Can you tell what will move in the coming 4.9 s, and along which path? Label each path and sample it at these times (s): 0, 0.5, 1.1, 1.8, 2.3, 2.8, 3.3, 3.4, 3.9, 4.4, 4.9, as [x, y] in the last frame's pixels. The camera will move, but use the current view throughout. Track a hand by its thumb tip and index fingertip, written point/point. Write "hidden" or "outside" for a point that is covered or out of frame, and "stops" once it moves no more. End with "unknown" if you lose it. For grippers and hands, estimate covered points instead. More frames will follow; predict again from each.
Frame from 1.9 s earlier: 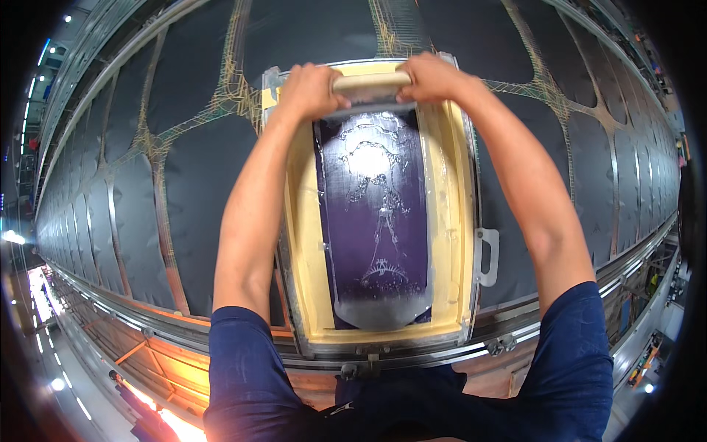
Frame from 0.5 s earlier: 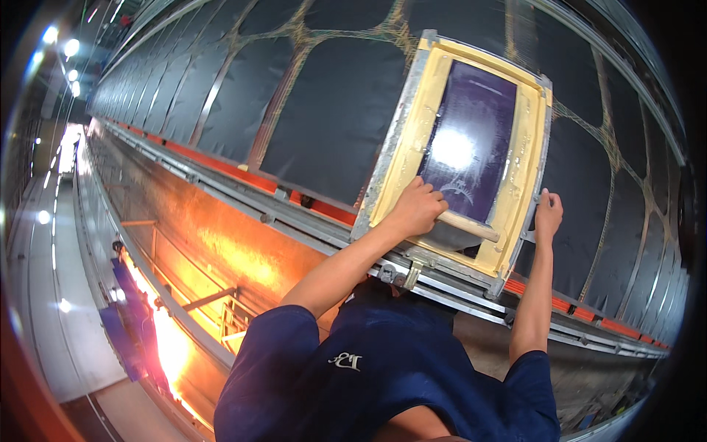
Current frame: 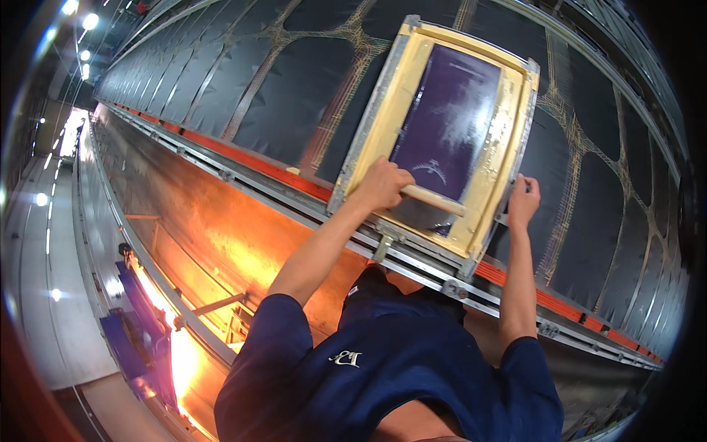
wooden-handled squeegee: [426, 199] [366, 216] [430, 68] [429, 86] [394, 163] [443, 47] [427, 83] [410, 126] [392, 170] [442, 47] [436, 66]
yellow screen-printing frame with purple mesh: [442, 135] [406, 131] stops
left hand: [399, 192]/[408, 186] [340, 211]/[353, 199] [412, 66]/[415, 62] [410, 90]/[413, 79] [372, 159]/[375, 154] [425, 53]/[429, 42] [407, 88]/[411, 76] [389, 126]/[392, 119] [369, 167]/[373, 159] [423, 51]/[427, 39] [419, 71]/[423, 56]
right hand: [520, 176]/[520, 180] [484, 159]/[486, 165] [467, 85]/[479, 77] [440, 101]/[449, 94] [409, 176]/[415, 169] [453, 61]/[458, 55] [439, 98]/[445, 90] [423, 139]/[431, 132] [407, 183]/[416, 177] [452, 61]/[457, 56] [445, 79]/[453, 73]

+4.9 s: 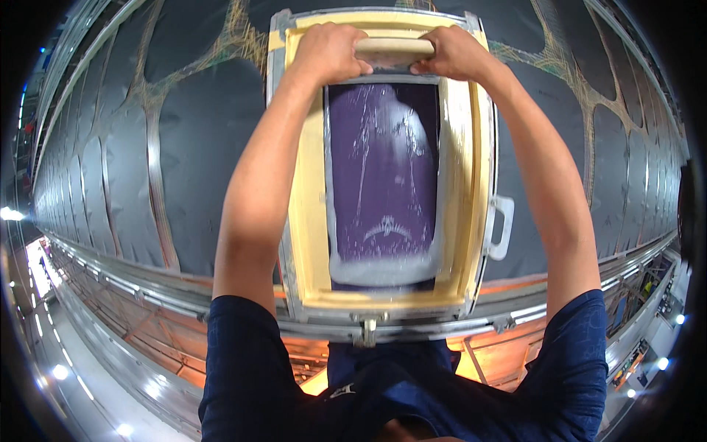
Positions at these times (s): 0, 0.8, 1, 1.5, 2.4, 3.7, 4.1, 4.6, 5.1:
wooden-handled squeegee: [392, 49] [399, 265] [397, 271] [239, 257] [213, 110] [225, 238] [214, 57] [215, 69] [230, 262]
yellow screen-printing frame with purple mesh: [383, 161] [388, 152] [386, 156] [240, 155] [231, 166] stops
left hand: [369, 67]/[365, 40] [361, 269]/[365, 258] [359, 277]/[363, 264] [216, 265]/[218, 254] [191, 125]/[193, 112] [211, 244]/[208, 237] [197, 81]/[198, 59] [201, 94]/[198, 78] [216, 265]/[212, 259]
right hand: [415, 67]/[419, 50] [507, 170]/[510, 167] [514, 171]/[514, 179] [333, 164]/[342, 164] [276, 146]/[297, 128] [246, 246]/[245, 235] [233, 66]/[242, 51] [234, 80]/[241, 62] [252, 267]/[249, 259]

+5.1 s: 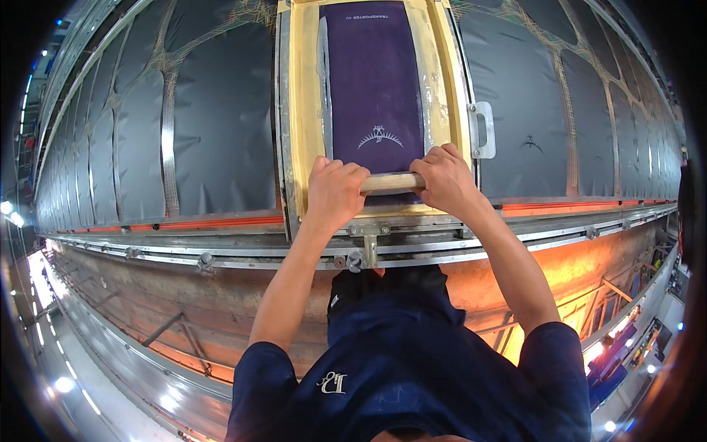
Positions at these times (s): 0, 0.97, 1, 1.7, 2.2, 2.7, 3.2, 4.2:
wooden-handled squeegee: [391, 182] outside outside [388, 178] [391, 187] [231, 197] [232, 185] [228, 43]
yellow screen-printing frame with purple mesh: [374, 97] [374, 97] [374, 97] [374, 97] [380, 97] [239, 108] [244, 115] [233, 116]
left hand: [369, 189]/[366, 180] [352, 2]/outside [352, 3]/outside [367, 183]/[367, 171] [358, 199]/[359, 182] [210, 206]/[211, 196] [209, 195]/[213, 179] [211, 58]/[214, 46]
right hand: [416, 188]/[417, 175] outside outside [413, 184]/[416, 161] [490, 94]/[494, 103] [320, 93]/[330, 99] [316, 106]/[325, 109] [245, 45]/[254, 33]

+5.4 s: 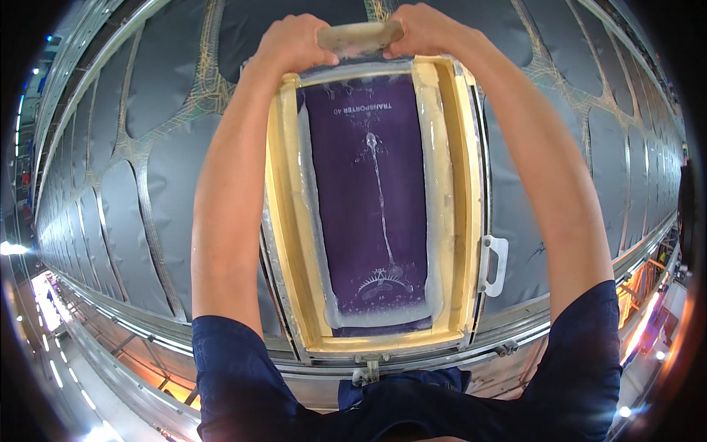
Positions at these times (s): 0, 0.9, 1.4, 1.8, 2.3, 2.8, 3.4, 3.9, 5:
wooden-handled squeegee: [359, 39] [393, 313] [363, 68] [361, 54] [392, 287] [396, 309] [238, 317] [236, 330] [189, 151]
yellow screen-printing frame with purple mesh: [369, 199] [369, 199] [369, 199] [369, 199] [369, 199] [373, 190] [223, 221] [220, 217] [220, 225]
left hand: [334, 60]/[327, 40] [361, 319]/[363, 311] [332, 90]/[329, 67] [334, 75]/[323, 54] [365, 297]/[359, 294] [360, 317]/[365, 303] [220, 322]/[218, 316] [214, 331]/[217, 324] [177, 172]/[175, 153]
right hand: [388, 55]/[391, 40] [420, 314]/[424, 309] [394, 80]/[394, 61] [395, 69]/[397, 54] [416, 290]/[425, 274] [490, 202]/[496, 199] [312, 226]/[323, 226] [301, 231]/[311, 233] [208, 163]/[213, 142]

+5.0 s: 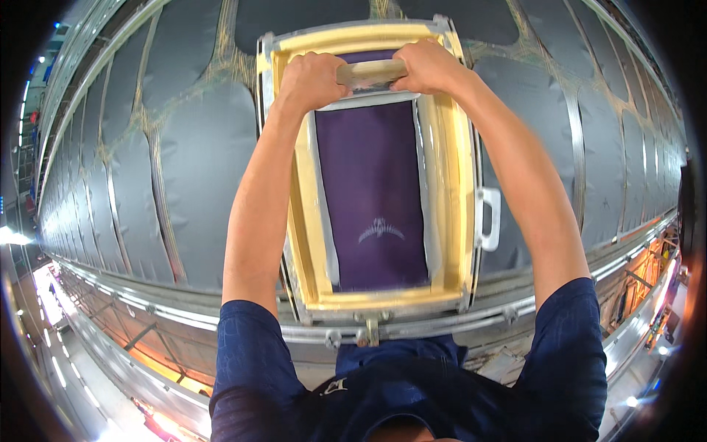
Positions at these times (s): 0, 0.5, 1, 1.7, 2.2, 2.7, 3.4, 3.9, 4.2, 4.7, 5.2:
wooden-handled squeegee: [371, 73] [394, 254] [363, 31] [388, 158] [393, 244] [365, 27] [392, 181] [402, 265] [390, 281] [239, 278] [231, 254]
yellow screen-printing frame with purple mesh: [371, 170] [371, 170] [371, 170] [371, 170] [371, 170] [371, 170] [371, 170] [380, 155] [377, 167] [220, 183] [228, 181]
left hand: [350, 92]/[343, 73] [365, 262]/[367, 256] [338, 46]/[334, 33] [358, 172]/[356, 159] [363, 254]/[362, 246] [341, 44]/[336, 28] [364, 195]/[362, 181] [363, 269]/[367, 263] [354, 284]/[361, 276] [217, 289]/[220, 283] [208, 261]/[211, 255]
right hand: [397, 89]/[403, 72] [416, 257]/[422, 248] [391, 46]/[395, 33] [412, 170]/[419, 155] [417, 248]/[422, 237] [392, 42]/[395, 28] [416, 195]/[422, 180] [492, 162]/[497, 163] [504, 165]/[508, 175] [309, 179]/[318, 183] [313, 188]/[321, 189]

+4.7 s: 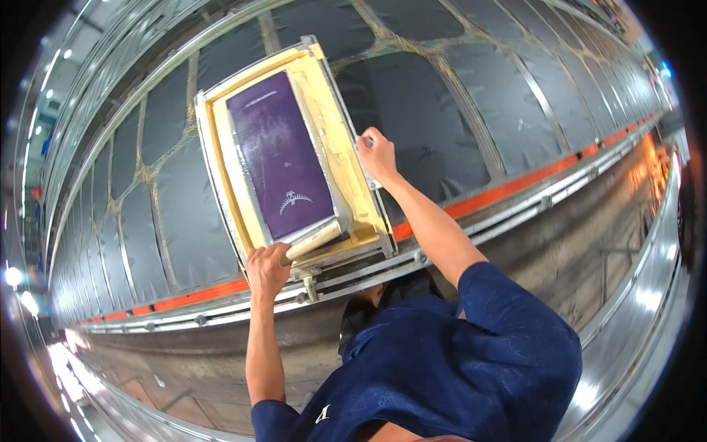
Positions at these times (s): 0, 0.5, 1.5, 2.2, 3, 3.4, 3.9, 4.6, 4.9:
wooden-handled squeegee: [306, 241] [295, 222] [270, 117] [283, 151] [272, 117] [306, 234] [266, 101] [273, 116] [307, 225]
left hand: [283, 260]/[288, 249] [270, 238]/[276, 227] [257, 133]/[253, 123] [264, 167]/[261, 160] [258, 134]/[252, 123] [287, 245]/[284, 239] [250, 118]/[248, 111] [260, 134]/[257, 122] [284, 234]/[279, 227]
right hand: [358, 139]/[364, 144] [359, 152]/[365, 155] [286, 122]/[290, 111] [300, 154]/[303, 143] [287, 122]/[290, 111] [320, 235]/[322, 223] [283, 105]/[286, 93] [289, 122]/[293, 111] [322, 225]/[325, 212]

